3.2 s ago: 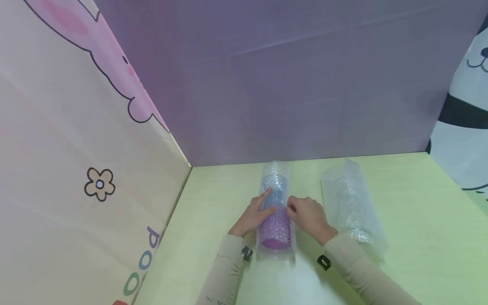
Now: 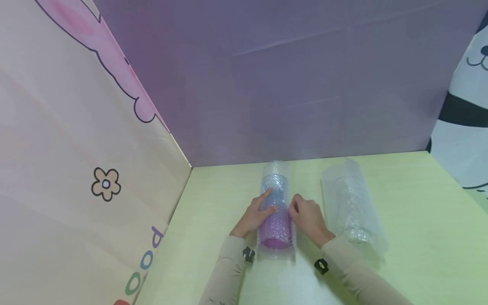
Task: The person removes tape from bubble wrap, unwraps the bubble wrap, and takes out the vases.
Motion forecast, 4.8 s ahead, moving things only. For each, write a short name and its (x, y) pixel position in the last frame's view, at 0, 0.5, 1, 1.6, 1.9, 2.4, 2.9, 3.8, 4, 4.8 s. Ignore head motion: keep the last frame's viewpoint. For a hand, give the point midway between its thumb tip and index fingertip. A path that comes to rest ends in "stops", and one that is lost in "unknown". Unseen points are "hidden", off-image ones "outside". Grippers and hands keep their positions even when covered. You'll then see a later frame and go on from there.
right hand: (293, 208) (293, 208) (294, 207) (295, 207) (295, 207) (298, 209) (298, 208) (303, 208) stops

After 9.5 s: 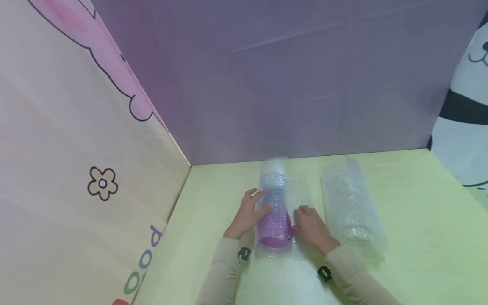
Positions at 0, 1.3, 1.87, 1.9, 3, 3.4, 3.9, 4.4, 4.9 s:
clear bubble wrap sheet: (279, 210) (279, 209) (277, 209) (277, 209) (273, 211) (272, 211) (269, 211) stops
left hand: (272, 197) (286, 213) (275, 205) (274, 205) (253, 199) (246, 199) (236, 200) (228, 203) (223, 207)

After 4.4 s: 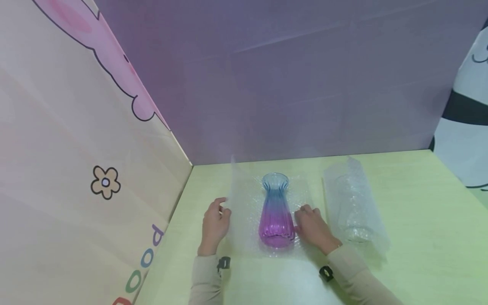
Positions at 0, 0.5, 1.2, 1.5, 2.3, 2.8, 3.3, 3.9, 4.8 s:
left hand: (229, 203) (224, 207) (222, 210) (221, 211) (221, 218) (222, 218) (221, 218) (222, 220) (231, 217)

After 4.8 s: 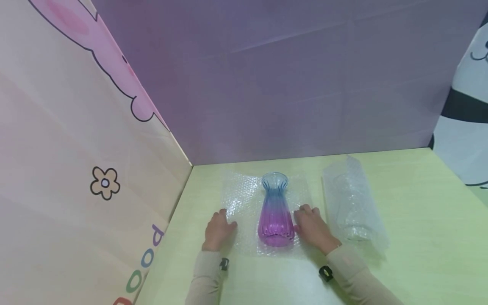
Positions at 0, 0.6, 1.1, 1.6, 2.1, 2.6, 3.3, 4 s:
left hand: (231, 217) (234, 212) (234, 208) (235, 207) (234, 206) (234, 206) (234, 207) (250, 200)

